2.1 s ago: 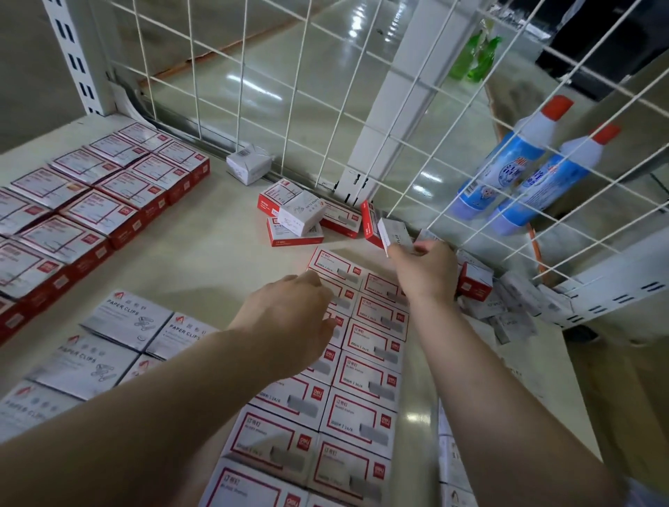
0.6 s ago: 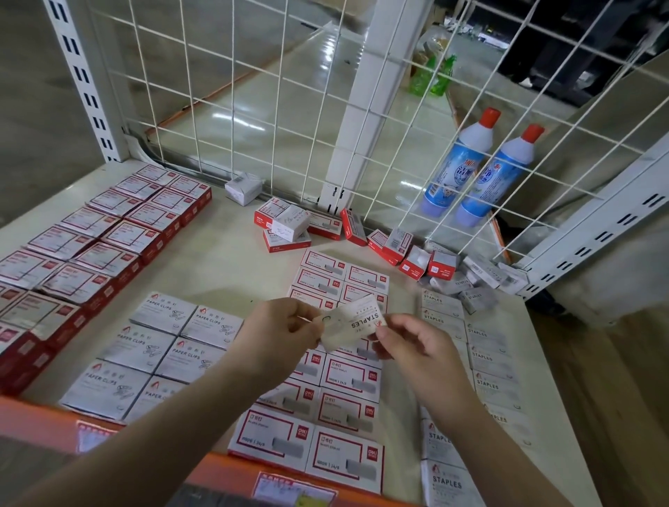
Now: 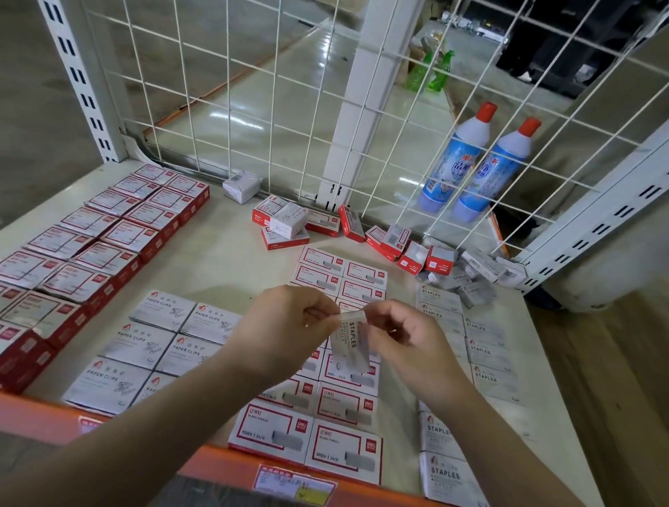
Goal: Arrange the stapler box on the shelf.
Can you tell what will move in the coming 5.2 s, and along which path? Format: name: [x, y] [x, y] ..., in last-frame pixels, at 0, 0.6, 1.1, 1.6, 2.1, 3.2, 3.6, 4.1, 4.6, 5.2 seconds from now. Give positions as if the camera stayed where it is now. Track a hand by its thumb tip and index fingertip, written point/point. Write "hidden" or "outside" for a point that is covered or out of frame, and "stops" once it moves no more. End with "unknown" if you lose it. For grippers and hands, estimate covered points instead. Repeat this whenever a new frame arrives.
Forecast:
white staples box: [351, 340] [339, 316] [351, 318] [407, 332] [518, 336] [497, 312] [505, 310] [490, 308] stops
left hand: [340, 310]/[344, 304] [309, 308]/[306, 302] [329, 329]/[321, 315] [355, 349]/[354, 319] [436, 366]/[431, 336] [461, 325]/[452, 306] [460, 325]/[452, 307] [461, 322]/[455, 305] [442, 307]/[433, 296] [444, 311]/[436, 296]
right hand: [355, 326]/[350, 316] [342, 343]/[356, 307] [368, 336]/[368, 292] [413, 349]/[411, 312] [517, 348]/[519, 321] [498, 319]/[492, 306] [506, 318]/[505, 306] [492, 315]/[480, 303] [476, 310]/[477, 289] [469, 312]/[469, 294]

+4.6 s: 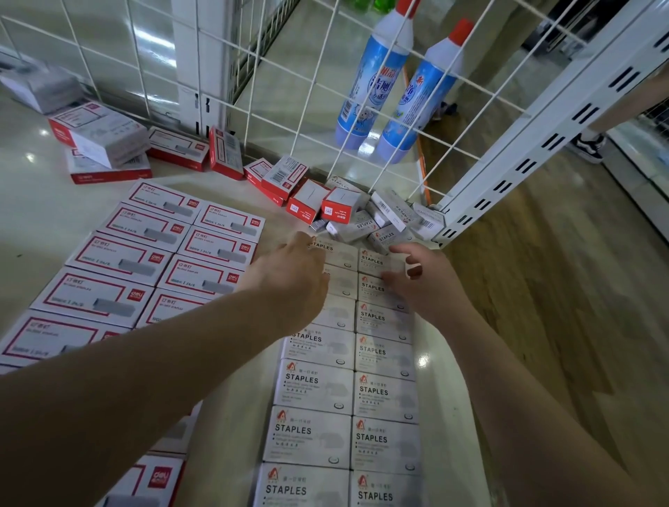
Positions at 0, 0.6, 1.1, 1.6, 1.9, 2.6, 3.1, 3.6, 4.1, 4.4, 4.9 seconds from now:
red and white paper clip box: [340, 205] [340, 205] [340, 205] [341, 204] [339, 204] [337, 202] [338, 200] [289, 233] [210, 262] [187, 263] [180, 294]
left hand: [330, 264]/[326, 251] [331, 269]/[328, 250] [297, 257]/[301, 235] [242, 237]/[245, 216] [247, 242]/[249, 215] [248, 241]/[253, 216] [247, 243]/[255, 215] [232, 268]/[241, 250] [155, 242]/[175, 214] [137, 244]/[172, 255] [146, 258]/[163, 217]
right hand: [381, 266]/[386, 241] [372, 270]/[376, 247] [374, 253]/[369, 235] [331, 221]/[342, 190] [330, 222]/[337, 193] [334, 216]/[341, 191] [337, 205]/[342, 189] [319, 229]/[302, 233] [244, 251]/[221, 247] [190, 268]/[179, 257] [198, 304]/[191, 299]

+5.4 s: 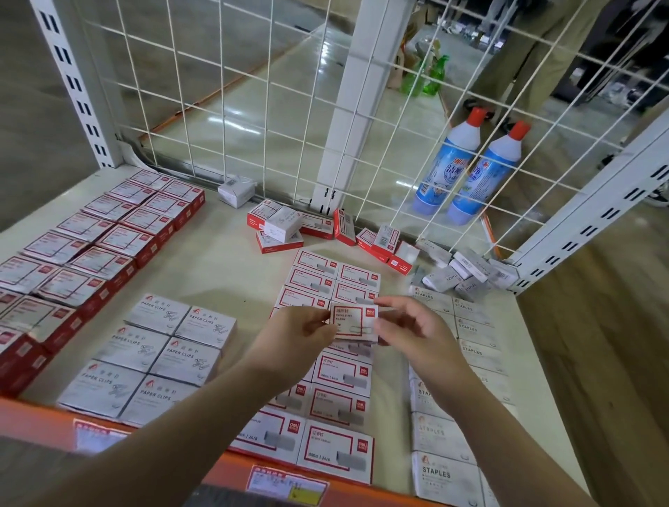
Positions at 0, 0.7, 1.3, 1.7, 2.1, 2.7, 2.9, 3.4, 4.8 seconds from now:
red and white paper clip box: [353, 321] [355, 313] [340, 297] [272, 289] [173, 271] [70, 253] [41, 259] [7, 278] outside
left hand: [337, 323]/[348, 320] [335, 317]/[343, 315] [315, 315]/[317, 301] [205, 285]/[215, 261] [52, 281]/[75, 253] outside outside outside outside
right hand: [370, 322]/[368, 300] [363, 342]/[369, 298] [345, 327]/[355, 291] [272, 299]/[288, 277] [169, 283]/[188, 253] [61, 256]/[90, 226] [34, 265]/[64, 235] [15, 268]/[14, 246] [63, 261]/[51, 250]

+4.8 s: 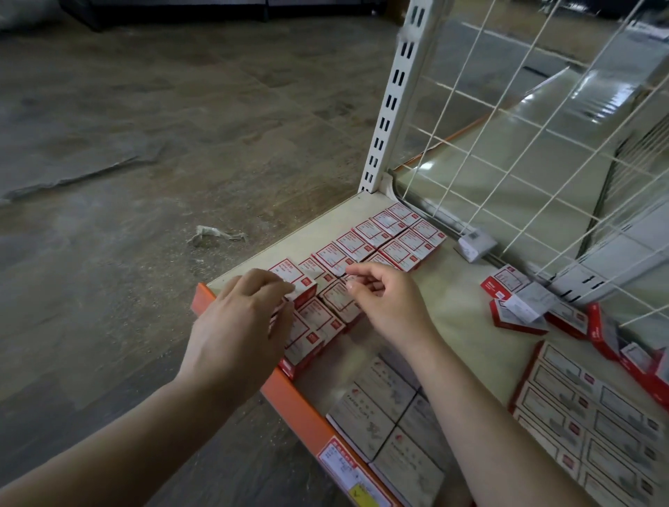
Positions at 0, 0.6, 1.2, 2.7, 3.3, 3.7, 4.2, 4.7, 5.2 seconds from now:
white paper clips box: [530, 301] [530, 301] [533, 302] [532, 388] [556, 386] [550, 390] [488, 351] [458, 338] [428, 339]
left hand: [285, 309]/[289, 291] [458, 360]/[455, 342] [481, 350]/[457, 358] [494, 348]/[496, 363] [500, 354]/[499, 343] [492, 357]/[492, 346] [439, 362]/[444, 332] [430, 374]/[440, 346] [430, 373]/[442, 352]
right hand: [349, 280]/[342, 265] [501, 333]/[490, 316] [527, 315]/[547, 294] [518, 427]/[538, 367] [541, 416]/[588, 390] [533, 422]/[579, 396] [480, 362]/[499, 338] [460, 336]/[461, 323] [430, 340]/[427, 330]

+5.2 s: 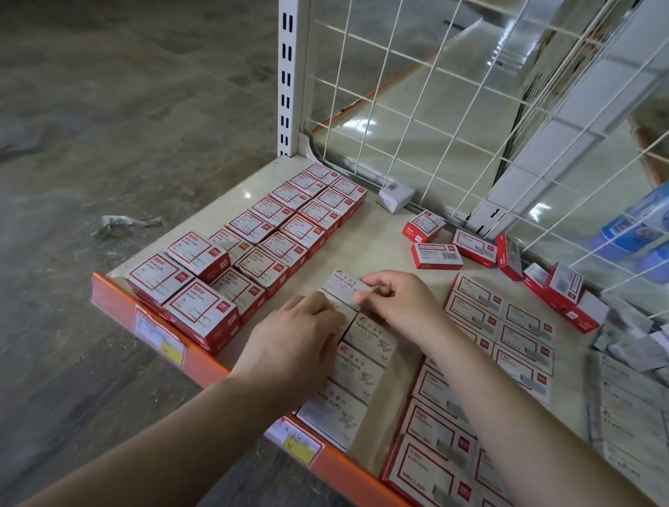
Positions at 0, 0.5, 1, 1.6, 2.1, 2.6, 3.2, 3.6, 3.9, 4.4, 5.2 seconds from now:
red and white staple box: [437, 255] [437, 255] [439, 256] [436, 255] [456, 270] [469, 339] [471, 363] [460, 342] [462, 341] [452, 334] [490, 348]
left hand: [347, 319]/[361, 298] [344, 315]/[358, 296] [390, 291]/[394, 258] [390, 277]/[383, 275] [403, 292]/[403, 268] [440, 308]/[435, 307] [447, 326]/[451, 329] [426, 322]/[423, 311] [429, 319]/[434, 342] [414, 322]/[418, 314] [452, 340]/[454, 313]
right hand: [353, 290]/[351, 282] [357, 287]/[357, 280] [451, 264]/[449, 243] [434, 267]/[438, 238] [455, 287]/[462, 253] [460, 357]/[469, 310] [484, 331]/[464, 356] [479, 333]/[474, 334] [471, 341]/[478, 315] [463, 366]/[476, 313] [505, 375]/[505, 333]

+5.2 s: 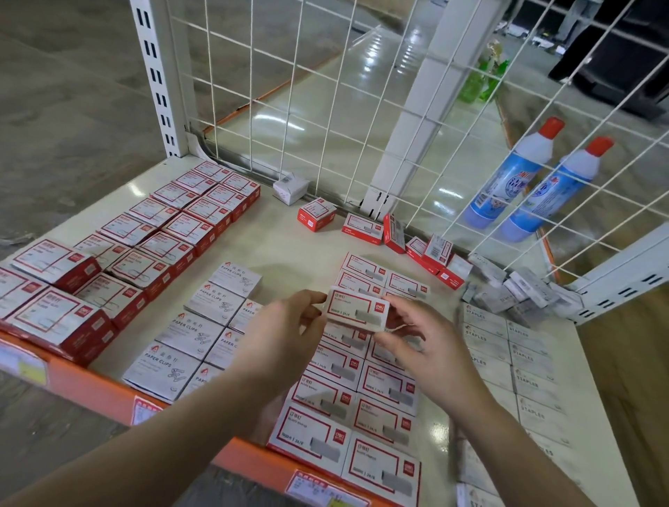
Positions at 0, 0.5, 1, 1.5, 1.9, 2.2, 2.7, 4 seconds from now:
red and white staple box: [358, 309] [381, 267] [380, 248] [371, 249] stops
left hand: [328, 308]/[332, 286] [351, 296]/[359, 267] [366, 284]/[369, 265] [366, 285]/[370, 269] [367, 284]/[370, 266] [367, 285]/[371, 265] [367, 285]/[370, 264] [365, 272]/[371, 251]
right hand: [372, 331]/[370, 295] [392, 285]/[390, 266] [392, 259]/[389, 251] [383, 262]/[378, 264] [382, 262]/[380, 247] [383, 264]/[378, 245] [388, 258]/[390, 240] [415, 230]/[418, 237]

